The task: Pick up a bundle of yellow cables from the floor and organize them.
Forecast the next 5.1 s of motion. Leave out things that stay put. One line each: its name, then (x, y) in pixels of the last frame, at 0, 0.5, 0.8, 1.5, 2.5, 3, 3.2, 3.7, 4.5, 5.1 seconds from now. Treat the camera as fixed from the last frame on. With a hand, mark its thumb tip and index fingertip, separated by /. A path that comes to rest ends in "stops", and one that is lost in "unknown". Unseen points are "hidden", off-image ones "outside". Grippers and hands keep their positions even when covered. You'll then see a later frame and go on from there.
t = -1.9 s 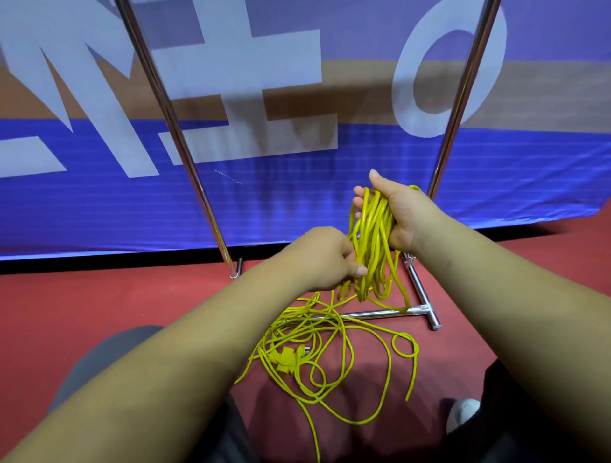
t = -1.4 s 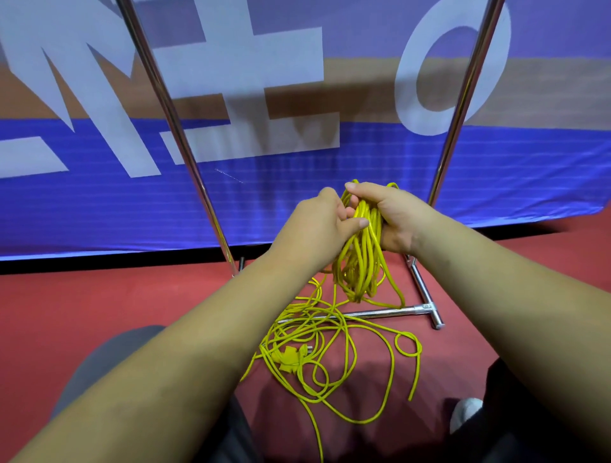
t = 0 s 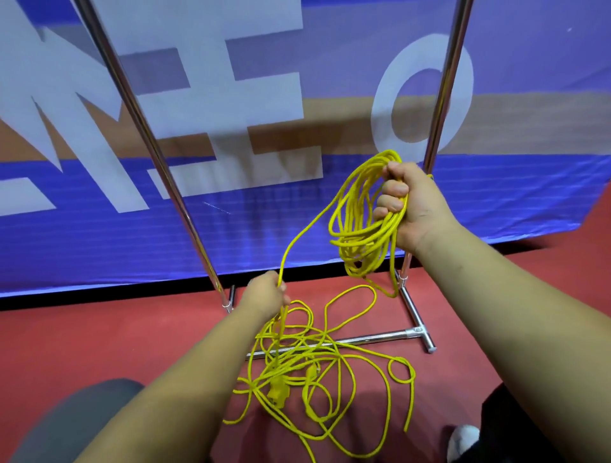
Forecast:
yellow extension cord: (361, 224) (365, 227) (378, 235) (348, 256) (351, 274) (351, 276) (347, 275) (343, 282) (347, 282) (334, 234)
left hand: (281, 288)/(281, 292) (278, 88)/(286, 102) (322, 111)/(322, 123) (293, 212)/(301, 237) (320, 241)/(327, 236) (331, 224)/(308, 211) (334, 221)/(328, 226) (284, 201)/(289, 212) (258, 197)/(253, 189) (258, 243)/(265, 251)
right hand: (387, 166)/(390, 172) (347, 180)/(360, 193) (370, 169)/(363, 194) (326, 218)/(342, 231) (330, 233)/(327, 238) (335, 240)/(326, 242) (331, 240)/(323, 245) (327, 257)/(324, 263) (336, 252)/(334, 256) (334, 211)/(345, 219)

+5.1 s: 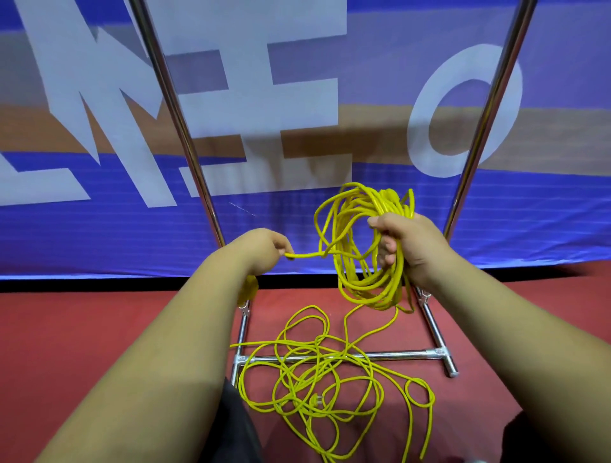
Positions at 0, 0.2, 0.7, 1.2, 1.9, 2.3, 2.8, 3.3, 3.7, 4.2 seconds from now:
yellow extension cord: (365, 246) (359, 245) (374, 264) (380, 256) (381, 250) (378, 239) (391, 221) (415, 251) (386, 277) (341, 309)
left hand: (283, 248)/(290, 258) (306, 276)/(309, 287) (342, 307)/(338, 308) (321, 248)/(329, 237) (336, 286)/(343, 283) (348, 296)/(348, 306) (271, 221)/(279, 229) (289, 187)/(288, 206) (322, 209)/(323, 215) (275, 195)/(279, 194)
right hand: (368, 222)/(380, 232) (366, 224)/(367, 235) (376, 205)/(374, 217) (391, 187)/(388, 204) (385, 190)/(389, 206) (388, 188)/(384, 203) (407, 180)/(399, 191) (399, 202)/(403, 214) (362, 234)/(363, 244) (331, 257)/(323, 272)

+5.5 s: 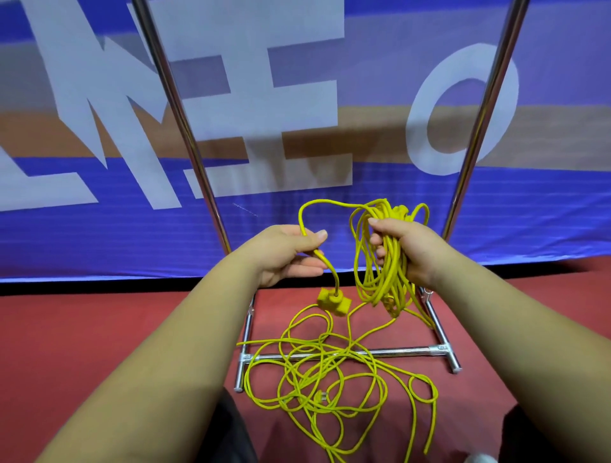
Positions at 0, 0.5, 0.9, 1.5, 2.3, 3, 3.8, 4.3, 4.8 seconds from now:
yellow extension cord: (387, 260) (363, 275) (359, 291) (380, 288) (365, 311) (356, 294) (355, 283) (339, 262) (294, 221)
left hand: (326, 236)/(322, 243) (311, 239)/(316, 240) (298, 252)/(288, 243) (364, 290)/(348, 280) (312, 208)/(308, 242) (293, 263)/(296, 243) (335, 254)/(329, 244) (321, 236)/(321, 221) (265, 182)/(268, 175)
right hand: (368, 223)/(369, 231) (341, 247)/(331, 251) (338, 252)/(343, 256) (370, 240)/(369, 246) (340, 245)/(333, 258) (339, 273)/(353, 277) (352, 249)/(357, 250) (367, 236)/(364, 227) (328, 192)/(314, 166)

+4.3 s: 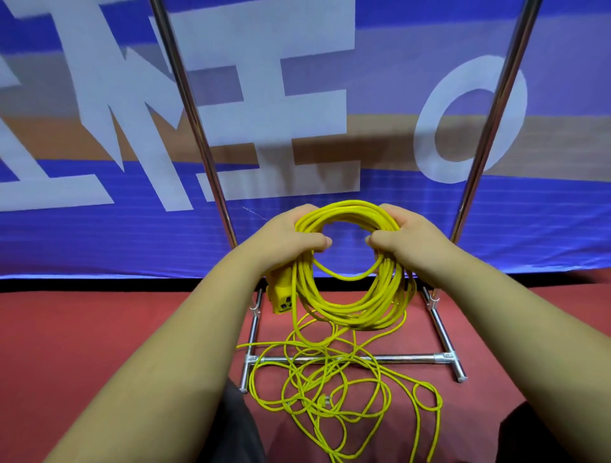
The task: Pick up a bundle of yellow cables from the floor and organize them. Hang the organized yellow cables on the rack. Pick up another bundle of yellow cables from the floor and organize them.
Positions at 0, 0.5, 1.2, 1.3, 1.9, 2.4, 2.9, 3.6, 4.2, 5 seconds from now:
yellow extension cord: (346, 267) (306, 230) (237, 43) (232, 25) (249, 22) (245, 25) (245, 28) (240, 74) stops
yellow extension cord: (332, 382) (332, 382) (332, 382) (332, 382) (332, 382) (332, 382) (332, 382) (332, 382) (332, 382) (324, 360)
left hand: (329, 241)/(328, 227) (276, 189)/(279, 182) outside outside outside outside outside (234, 113)/(240, 102) (325, 334)/(325, 342) (298, 391)/(291, 400)
right hand: (373, 242)/(371, 234) (336, 199)/(324, 175) outside outside outside outside outside (297, 80)/(306, 27) (366, 350)/(375, 336) (363, 420)/(361, 408)

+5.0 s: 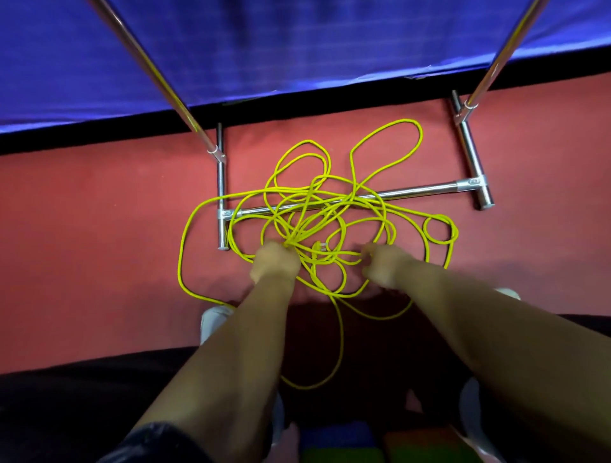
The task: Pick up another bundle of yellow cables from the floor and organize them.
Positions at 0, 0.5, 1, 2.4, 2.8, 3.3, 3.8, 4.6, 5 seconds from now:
yellow extension cord: (317, 224) (316, 230) (319, 250) hidden hidden hidden hidden hidden hidden
left hand: (287, 247)/(282, 255) (324, 277)/(317, 277) (335, 252)/(337, 260) outside outside outside (389, 30)/(376, 13) outside outside
right hand: (367, 267)/(364, 253) (358, 290)/(341, 282) (342, 284)/(350, 286) unknown

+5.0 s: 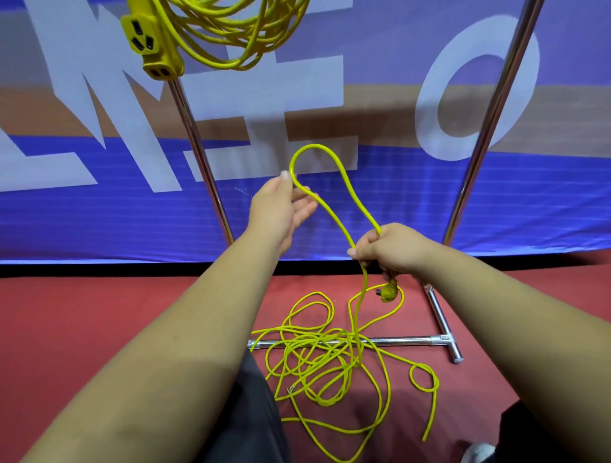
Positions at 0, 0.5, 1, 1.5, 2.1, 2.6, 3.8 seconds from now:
left hand: (285, 174)/(298, 182) (362, 285)/(358, 296) (315, 225)/(311, 235) (296, 230)/(296, 236) (306, 203)/(315, 208) (333, 316)/(342, 313) (330, 358)/(329, 366)
right hand: (348, 252)/(364, 261) (381, 218)/(386, 222) (414, 233)/(413, 239) (360, 255)/(391, 271) (338, 234)/(329, 252) (369, 202)/(355, 204) (396, 214)/(383, 223)

